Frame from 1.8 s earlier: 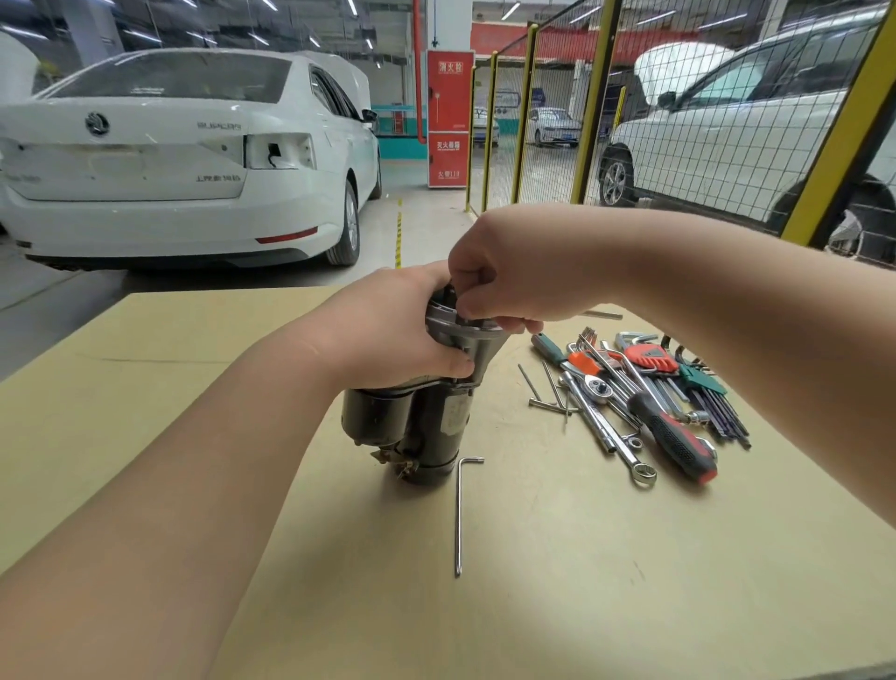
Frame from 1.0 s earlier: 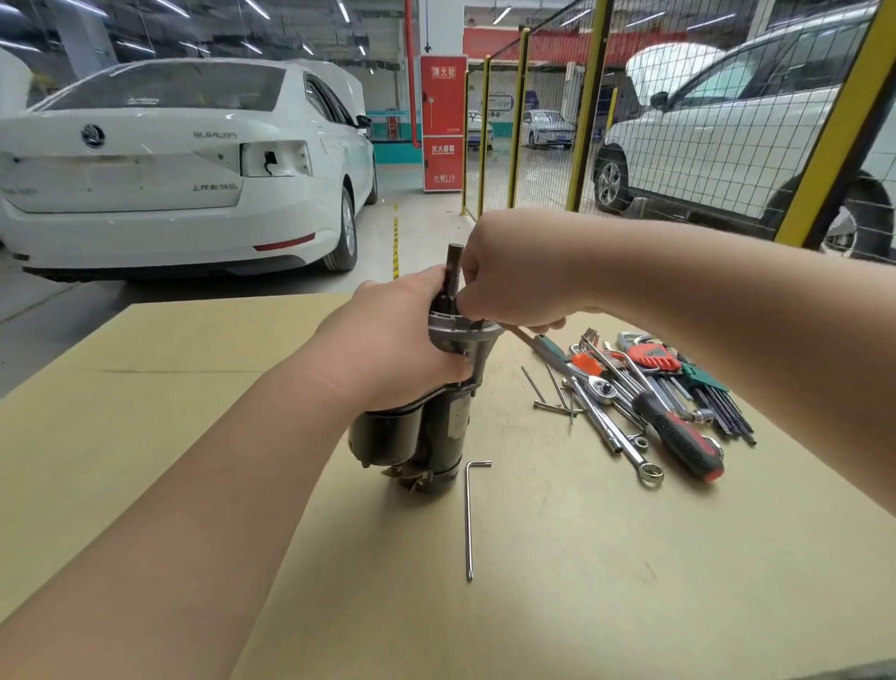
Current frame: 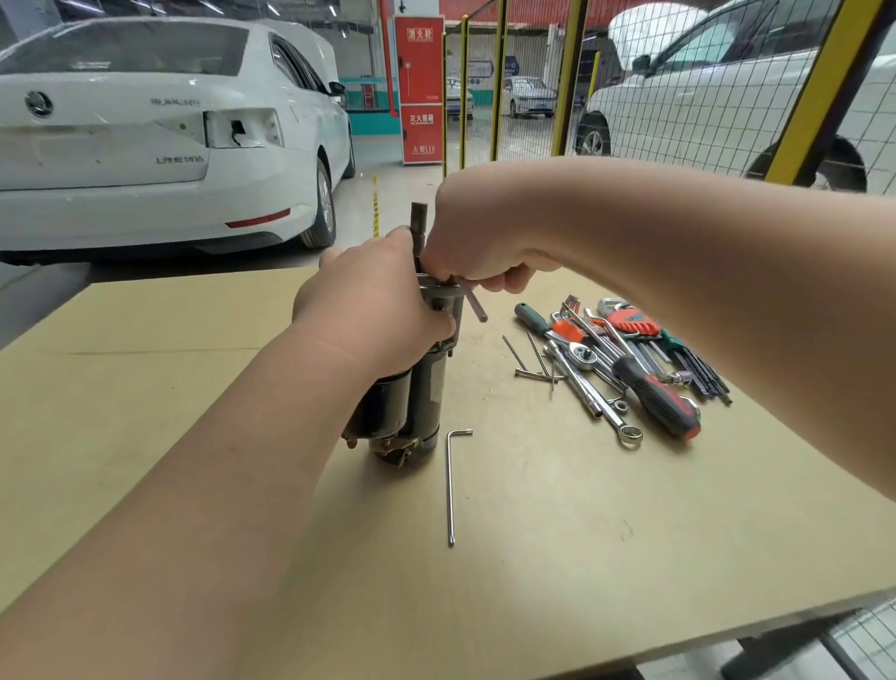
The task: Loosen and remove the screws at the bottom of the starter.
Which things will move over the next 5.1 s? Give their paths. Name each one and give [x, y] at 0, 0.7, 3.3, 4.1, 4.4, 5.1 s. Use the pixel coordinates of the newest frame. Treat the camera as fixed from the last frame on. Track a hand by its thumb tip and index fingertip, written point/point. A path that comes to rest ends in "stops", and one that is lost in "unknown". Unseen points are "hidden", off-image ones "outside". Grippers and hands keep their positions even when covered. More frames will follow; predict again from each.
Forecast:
black and silver starter motor: [416, 365] [399, 366] [402, 375] [406, 372] [404, 371] [404, 320]
long silver hex key: [469, 296] [535, 290] [511, 257] [516, 281] [510, 281] [496, 279]
left hand: [447, 307]/[422, 258] [444, 334]/[450, 284] [441, 319]/[423, 270] [437, 315]/[414, 270] [431, 315]/[413, 271] [432, 283]/[413, 236]
right hand: [461, 253]/[458, 272] [427, 284]/[451, 287] [438, 261]/[462, 269] [436, 260]/[461, 285] [421, 248]/[449, 252] [432, 233]/[463, 254]

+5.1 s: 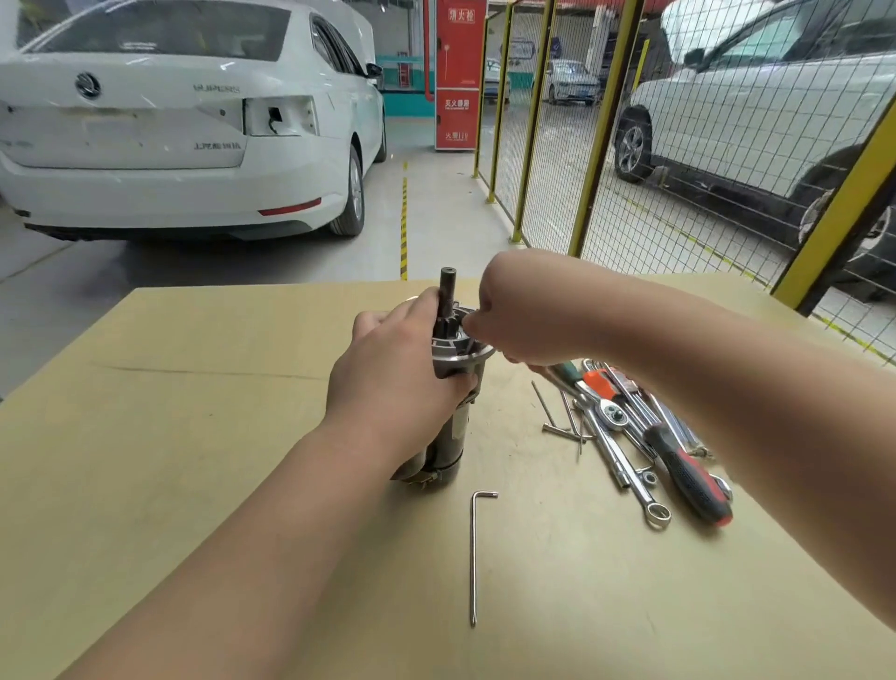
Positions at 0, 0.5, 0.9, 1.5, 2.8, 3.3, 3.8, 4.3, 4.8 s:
long silver hex key: [539, 369] [496, 360] [506, 369] [528, 348] hidden [542, 365] [502, 371] [533, 367] [563, 354]
left hand: [472, 361]/[457, 312] [475, 358]/[456, 308] [477, 355]/[461, 299] [481, 360]/[471, 305] [468, 377]/[481, 318] [481, 365]/[488, 316] [473, 353]/[452, 310] [474, 356]/[455, 313] [479, 368]/[470, 313]
right hand: [477, 312]/[508, 341] [470, 303]/[502, 326] [459, 312]/[479, 318] [477, 299]/[514, 322] [450, 326]/[487, 331] [476, 309]/[513, 327] [465, 308]/[485, 322] [466, 307]/[497, 325] [463, 316]/[499, 326]

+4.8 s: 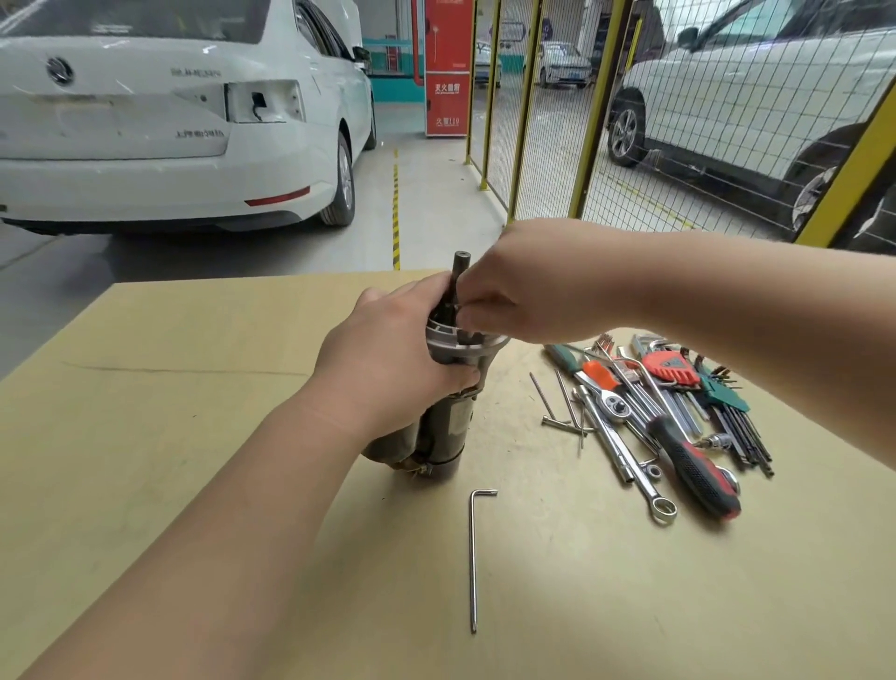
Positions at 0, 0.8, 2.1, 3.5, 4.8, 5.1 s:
long silver hex key: [566, 346] [504, 376] [530, 358] hidden [531, 362] [532, 368]
left hand: [475, 362]/[464, 303] [477, 344]/[458, 292] [471, 362]/[475, 309] [475, 370]/[482, 301] [476, 347]/[462, 291] [470, 346]/[453, 304]
right hand: [457, 308]/[495, 317] [481, 291]/[506, 314] [470, 297]/[508, 318] [445, 329]/[473, 326] [459, 295]/[494, 317] [429, 308]/[491, 329]

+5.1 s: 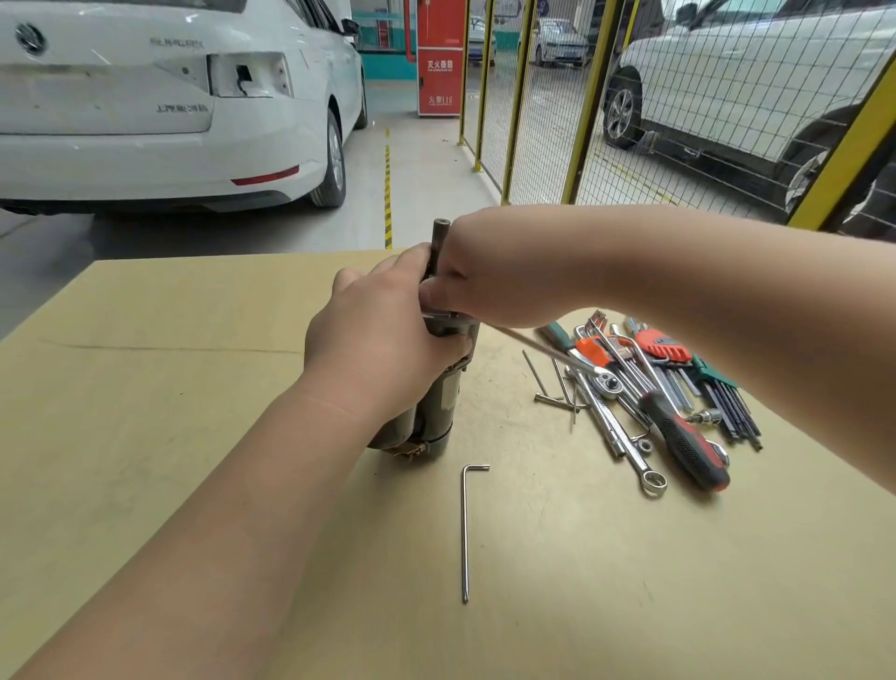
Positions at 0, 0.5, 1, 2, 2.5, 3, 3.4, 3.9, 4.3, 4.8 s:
long silver hex key: [525, 339] [490, 377] [520, 323] [517, 319] [508, 318] [499, 317] [498, 327] [508, 328] [517, 329] [525, 316]
left hand: [462, 318]/[445, 276] [455, 315]/[445, 267] [459, 325]/[442, 259] [462, 326]/[440, 263] [460, 335]/[464, 279] [461, 317]/[437, 274] [466, 312]/[426, 276] [469, 333]/[465, 278] [469, 323]/[453, 268] [466, 318]/[432, 276]
right hand: [419, 277]/[484, 299] [450, 305]/[484, 311] [490, 268]/[480, 281] [466, 270]/[494, 304] [441, 294]/[463, 297] [467, 278]/[484, 297] [465, 273]/[481, 293] [450, 298]/[474, 298] [469, 280]/[493, 302] [461, 283]/[498, 294]

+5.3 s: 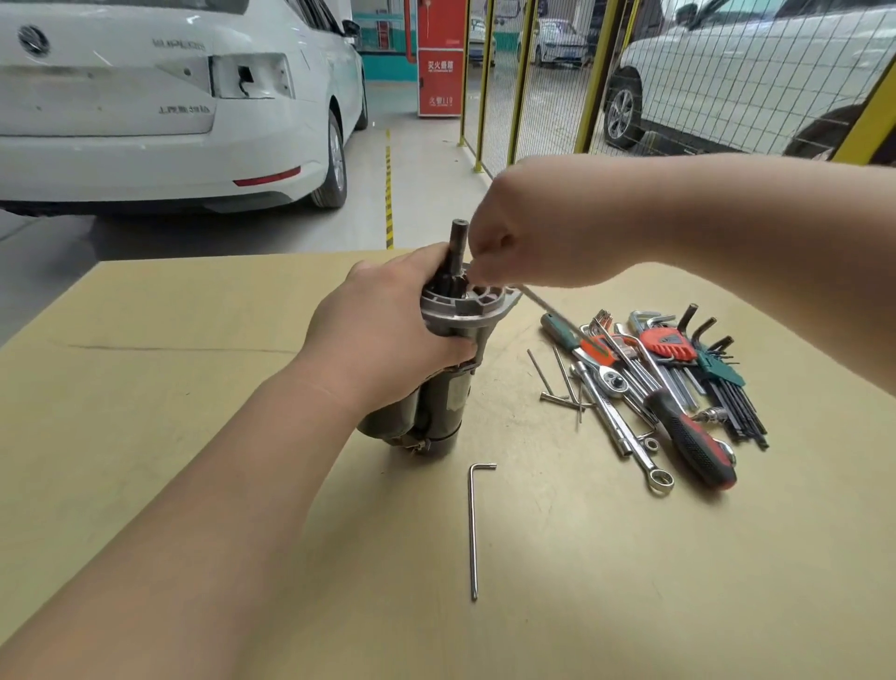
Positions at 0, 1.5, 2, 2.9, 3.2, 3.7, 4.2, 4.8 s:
long silver hex key: [545, 306] [538, 308] [482, 339] [528, 324] [535, 318] [547, 309] [533, 325] [537, 332]
left hand: [473, 335]/[468, 276] [474, 333]/[467, 265] [480, 315]/[449, 267] [480, 317]/[440, 277] [464, 345]/[463, 278] [474, 327]/[466, 266] [470, 319]/[444, 263] [469, 326]/[443, 266]
right hand: [463, 266]/[513, 280] [470, 265]/[520, 277] [469, 289]/[484, 298] [462, 281]/[501, 297] [437, 309]/[474, 305] [458, 280]/[488, 301] [486, 277]/[519, 308] [471, 269]/[512, 281]

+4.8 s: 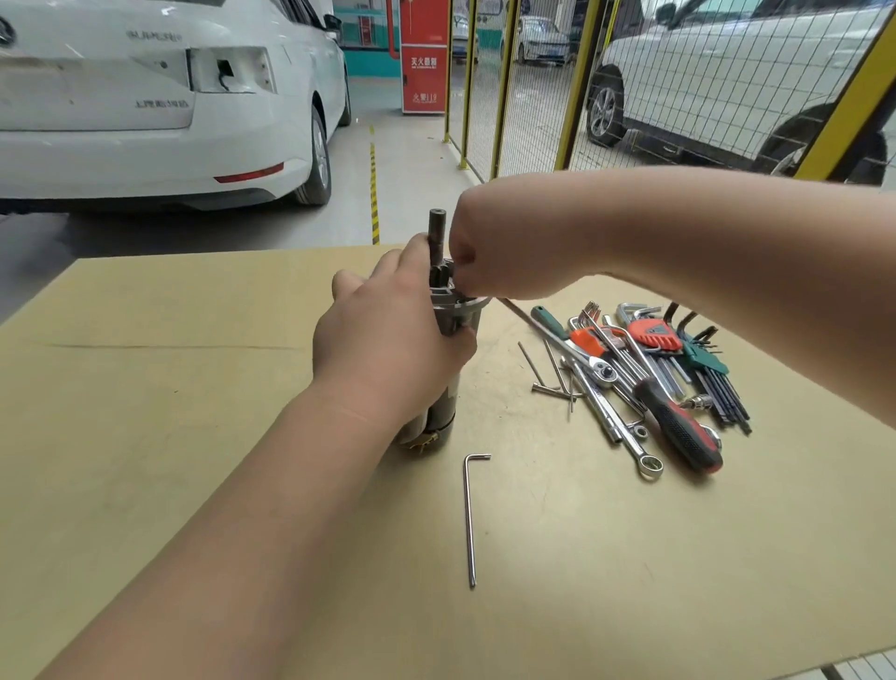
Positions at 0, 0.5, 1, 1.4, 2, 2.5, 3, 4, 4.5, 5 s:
long silver hex key: [531, 321] [524, 319] [518, 317] [491, 332] [505, 331] [516, 329] [547, 301] [530, 317] [549, 292] [480, 263]
left hand: [464, 316]/[437, 257] [464, 329]/[470, 259] [468, 314]/[440, 254] [476, 303]/[434, 258] [464, 327]/[470, 253] [469, 310]/[441, 259] [472, 308]/[438, 259] [489, 309]/[464, 257] [472, 313]/[442, 237] [467, 332]/[449, 250]
right hand: [465, 259]/[505, 271] [454, 286]/[473, 278] [469, 269]/[500, 287] [478, 272]/[495, 281] [459, 284]/[473, 279] [474, 278]/[500, 287] [459, 272]/[500, 276] [479, 266]/[501, 280] [503, 237]/[506, 258] [442, 283]/[450, 282]

